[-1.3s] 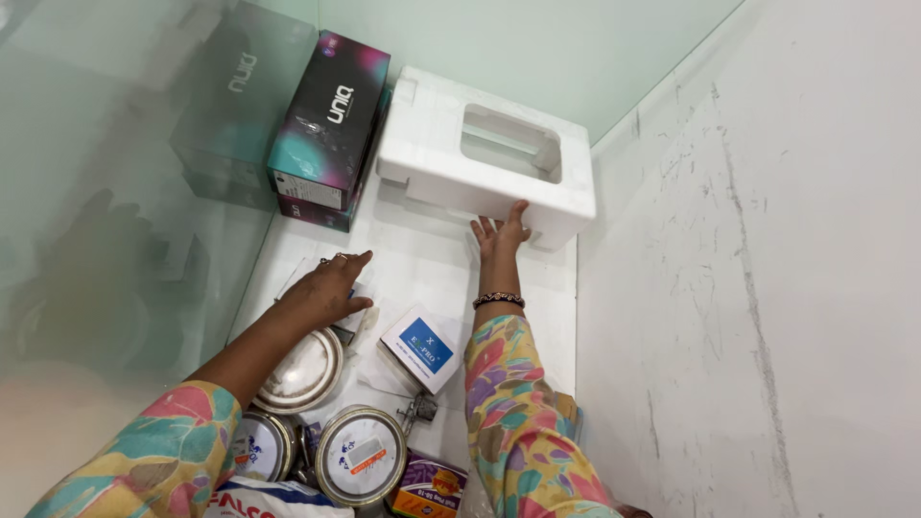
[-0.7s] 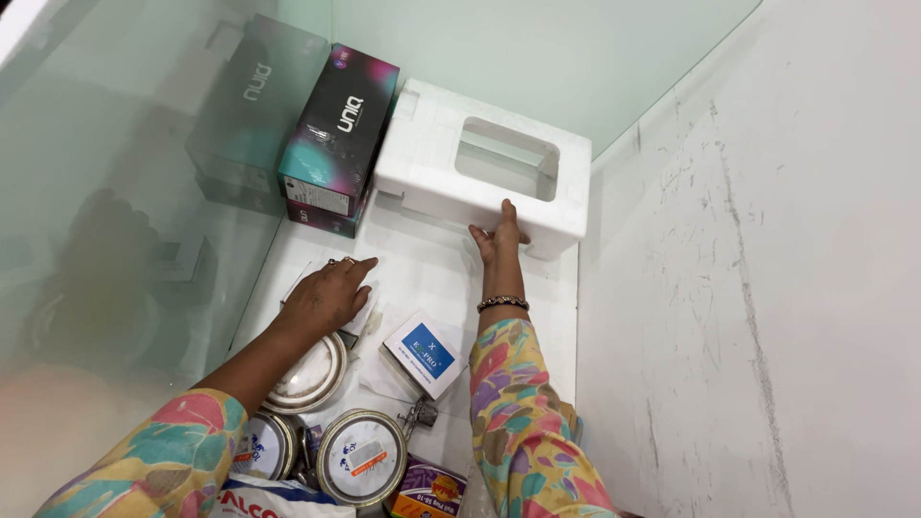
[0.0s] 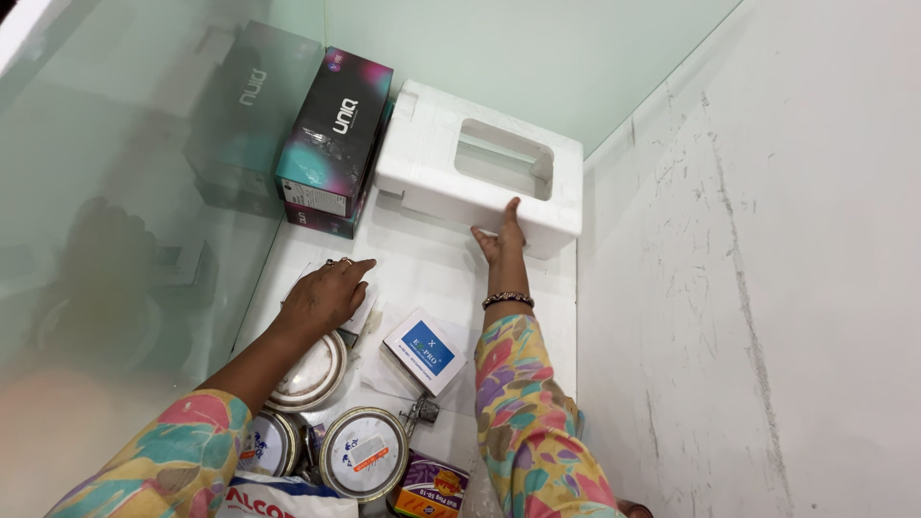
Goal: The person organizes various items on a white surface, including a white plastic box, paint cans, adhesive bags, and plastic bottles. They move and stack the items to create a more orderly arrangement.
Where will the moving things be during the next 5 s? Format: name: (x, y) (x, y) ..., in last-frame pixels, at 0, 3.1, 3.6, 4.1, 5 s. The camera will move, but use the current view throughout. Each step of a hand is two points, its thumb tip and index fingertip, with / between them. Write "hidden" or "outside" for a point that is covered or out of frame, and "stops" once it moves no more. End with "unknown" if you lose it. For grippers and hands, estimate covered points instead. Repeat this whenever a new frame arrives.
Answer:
white foam packing insert: (481, 170) (474, 215) stops
white foam packing insert: hidden hidden (558, 33) (631, 181) (544, 282)
right hand: (517, 195)/(505, 220) (206, 113)/(208, 38) (589, 108)/(566, 73) (725, 286)/(675, 241) (607, 295)/(569, 274)

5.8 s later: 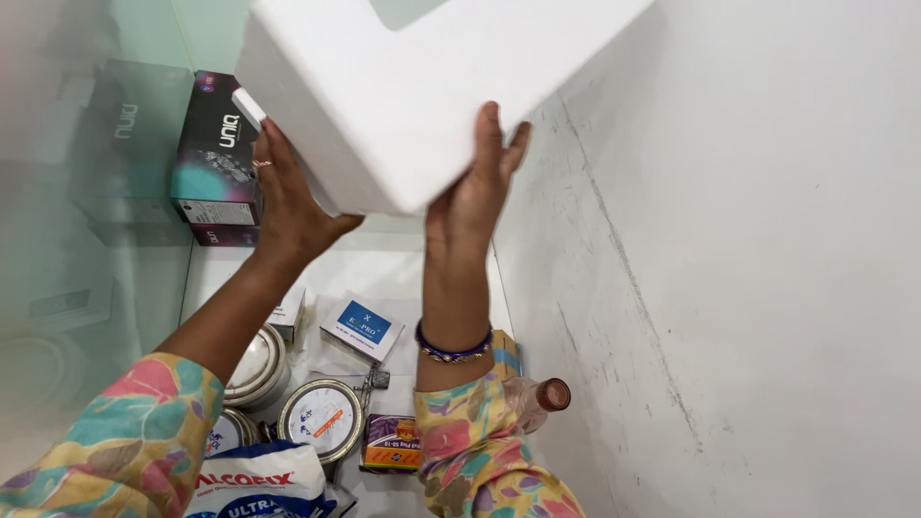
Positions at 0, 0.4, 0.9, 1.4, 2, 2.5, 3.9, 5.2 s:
white foam packing insert: (417, 79) (384, 71) (394, 88) (400, 86) (396, 109) stops
white tub with green band: (259, 370) (259, 370) (259, 370) (259, 370) (259, 370) (259, 370) (279, 372) (318, 233)
left hand: (372, 214)/(269, 127) (267, 110)/(257, 97) (283, 78)/(271, 74) (286, 99)/(245, 92) (284, 140)/(279, 166) (313, 286)/(292, 266) (309, 404)/(275, 326) (305, 268)/(288, 222)
right hand: (487, 113)/(521, 120) (488, 177)/(514, 193) (477, 147)/(492, 153) (476, 175)/(490, 179) (441, 209)/(462, 203) (383, 314)/(391, 295) (391, 385)/(397, 346) (298, 269)/(342, 229)

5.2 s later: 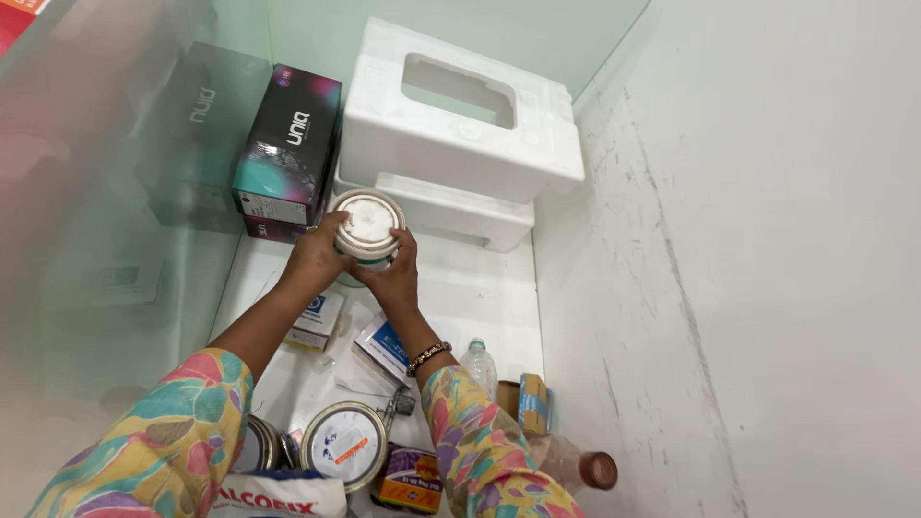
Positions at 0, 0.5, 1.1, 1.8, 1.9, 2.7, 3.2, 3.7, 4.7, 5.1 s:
white tub with green band: (368, 230) (354, 213) (359, 221) stops
metal paint can: (344, 446) (344, 446) (344, 446) (354, 413) (362, 405) (414, 221) (411, 231) (421, 231) stops
metal paint can: (256, 446) (256, 446) (256, 446) (256, 446) (256, 446) (256, 446) (256, 446) (256, 446) (360, 399) (394, 345)
left hand: (353, 264)/(343, 216) (342, 248)/(336, 208) (313, 370)/(317, 337) (333, 398)/(333, 383) (339, 386)/(343, 369) (402, 243)/(401, 214) (399, 272)/(403, 262) (309, 349)/(303, 317) (379, 441)/(354, 336) (391, 390)/(381, 316)
right hand: (346, 265)/(394, 231) (338, 248)/(376, 213) (365, 396)/(363, 379) (352, 471)/(360, 386) (354, 462)/(369, 377) (391, 244)/(439, 203) (397, 264)/(433, 215) (349, 408)/(333, 393) (360, 454)/(391, 366) (370, 384)/(430, 312)

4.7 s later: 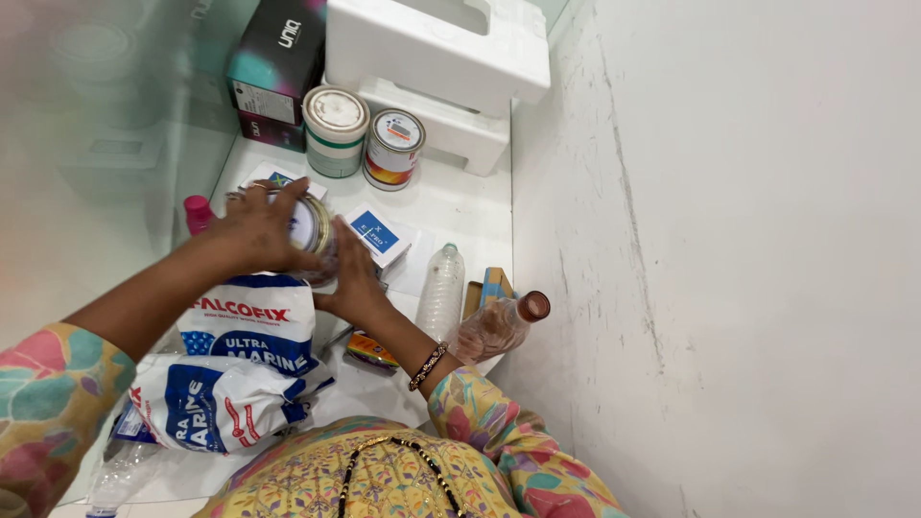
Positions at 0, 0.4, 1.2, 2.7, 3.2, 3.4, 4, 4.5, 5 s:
metal paint can: (302, 233) (340, 197) (431, 133) (428, 142) stops
white and blue X-PRO box: (376, 236) (376, 236) (376, 236) (376, 236) (356, 227) (354, 222) (433, 196) (482, 177) (463, 163)
Falcofix adhesive bag: (247, 324) (247, 324) (247, 324) (237, 310) (236, 305) (238, 300) (231, 286) stops
left hand: (319, 274)/(302, 183) (336, 243)/(330, 174) (300, 201)/(292, 152) (236, 292)/(243, 277) (243, 284)/(237, 280) (248, 278)/(239, 277) (276, 236)/(268, 247) (273, 227)/(272, 231) (271, 224)/(268, 227)
right hand: (304, 299)/(337, 219) (318, 241)/(378, 180) (405, 149)/(463, 141) (328, 276)/(334, 244) (351, 262)/(366, 214) (352, 258)/(367, 202) (410, 211)/(456, 199) (454, 188)/(498, 189) (441, 180)/(478, 172)

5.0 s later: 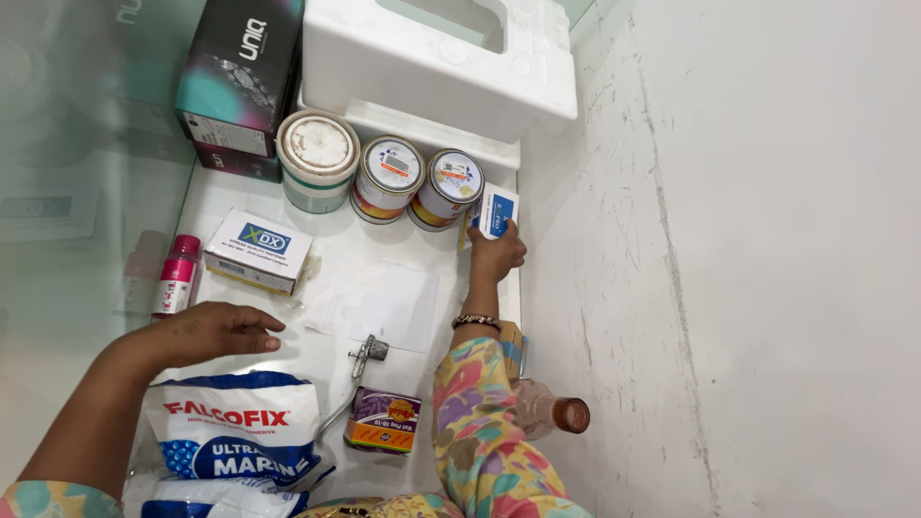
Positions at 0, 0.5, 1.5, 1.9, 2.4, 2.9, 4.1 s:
white and blue X-PRO box: (494, 214) (488, 218) (481, 236) stops
white and yellow XDX box: (259, 252) (259, 252) (306, 280) (440, 290) (517, 225) (505, 216) (495, 209)
purple and orange box: (383, 422) (383, 422) (383, 422) (383, 422) (383, 422) (383, 422) (379, 465)
Falcofix adhesive bag: (235, 429) (235, 429) (235, 429) (235, 429) (235, 429) (235, 429) (241, 469)
left hand: (282, 345)/(277, 333) (283, 343)/(279, 331) (273, 297)/(287, 244) (252, 316)/(270, 258) (235, 300)/(265, 271) (234, 306)/(268, 276) (258, 424)/(260, 387)
right hand: (468, 234)/(509, 222) (462, 233)/(501, 220) (322, 331)/(348, 267) (463, 311)/(488, 288) (508, 239)/(547, 248) (476, 246)/(520, 231) (392, 516)/(383, 436)

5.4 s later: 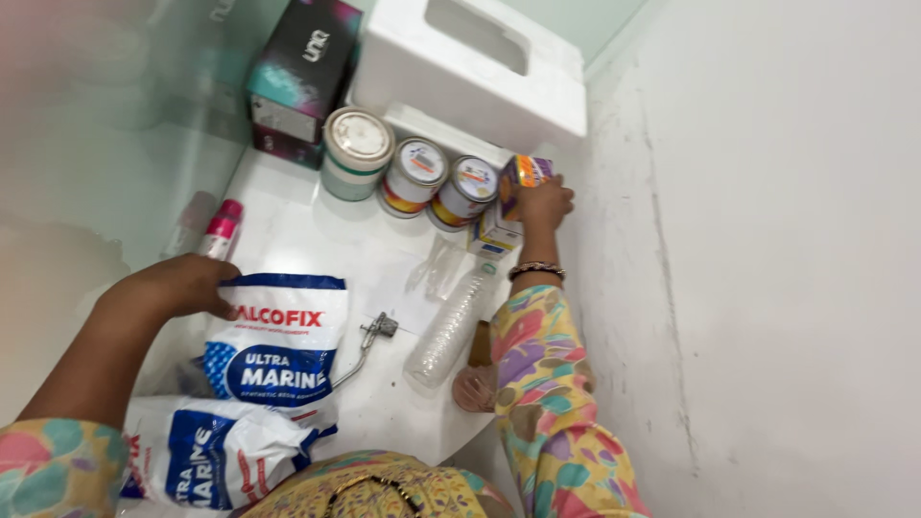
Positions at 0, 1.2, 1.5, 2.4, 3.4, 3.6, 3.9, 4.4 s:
purple and orange box: (524, 180) (388, 278) (401, 276) stops
Falcofix adhesive bag: (276, 342) (296, 333) (296, 333) (306, 271) (330, 252) (286, 218) (276, 211) (252, 178)
small pink spray bottle: (220, 230) (220, 230) (220, 230) (220, 230) (238, 206) (233, 130) (238, 193) (247, 224)
left hand: (232, 312)/(239, 281) (273, 332)/(263, 319) (279, 324)/(257, 323) (277, 286)/(274, 258) (254, 237)/(221, 206) (254, 174)/(207, 130) (248, 220)/(218, 183) (225, 241)/(221, 229)
right hand: (509, 190)/(554, 181) (371, 297)/(413, 261) (349, 320)/(375, 304) (323, 314)/(332, 288) (342, 271)/(346, 257) (301, 241)/(304, 227) (269, 237)/(291, 215) (247, 229)/(240, 190)

